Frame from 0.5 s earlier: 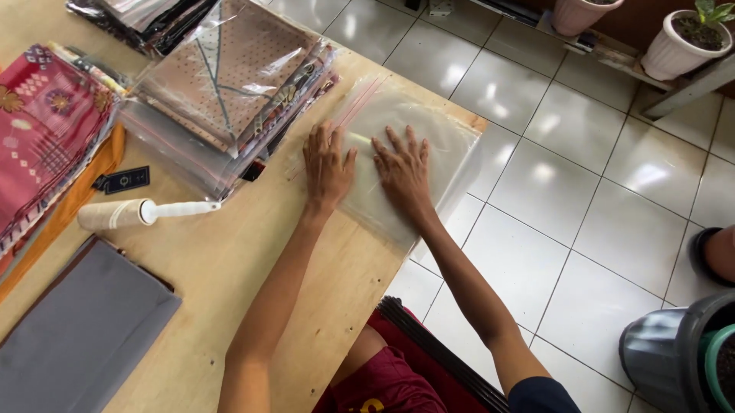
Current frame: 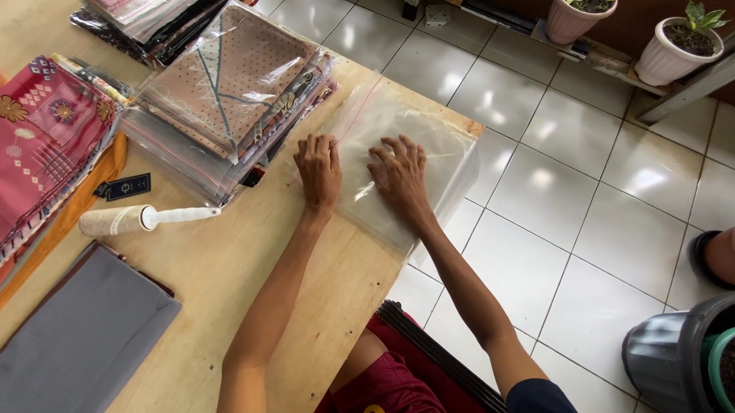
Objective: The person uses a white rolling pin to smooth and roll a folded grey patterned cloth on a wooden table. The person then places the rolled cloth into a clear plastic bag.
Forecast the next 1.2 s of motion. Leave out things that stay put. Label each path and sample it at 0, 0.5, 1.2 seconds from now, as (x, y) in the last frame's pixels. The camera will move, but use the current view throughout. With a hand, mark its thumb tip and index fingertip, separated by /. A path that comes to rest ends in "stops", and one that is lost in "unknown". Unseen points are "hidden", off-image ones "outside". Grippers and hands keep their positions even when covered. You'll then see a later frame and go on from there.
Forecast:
clear plastic zip bag: (399, 158) (379, 137) outside
left hand: (335, 147)/(335, 141) (341, 196)/(342, 176) outside
right hand: (369, 167)/(371, 153) (323, 148)/(339, 125) outside

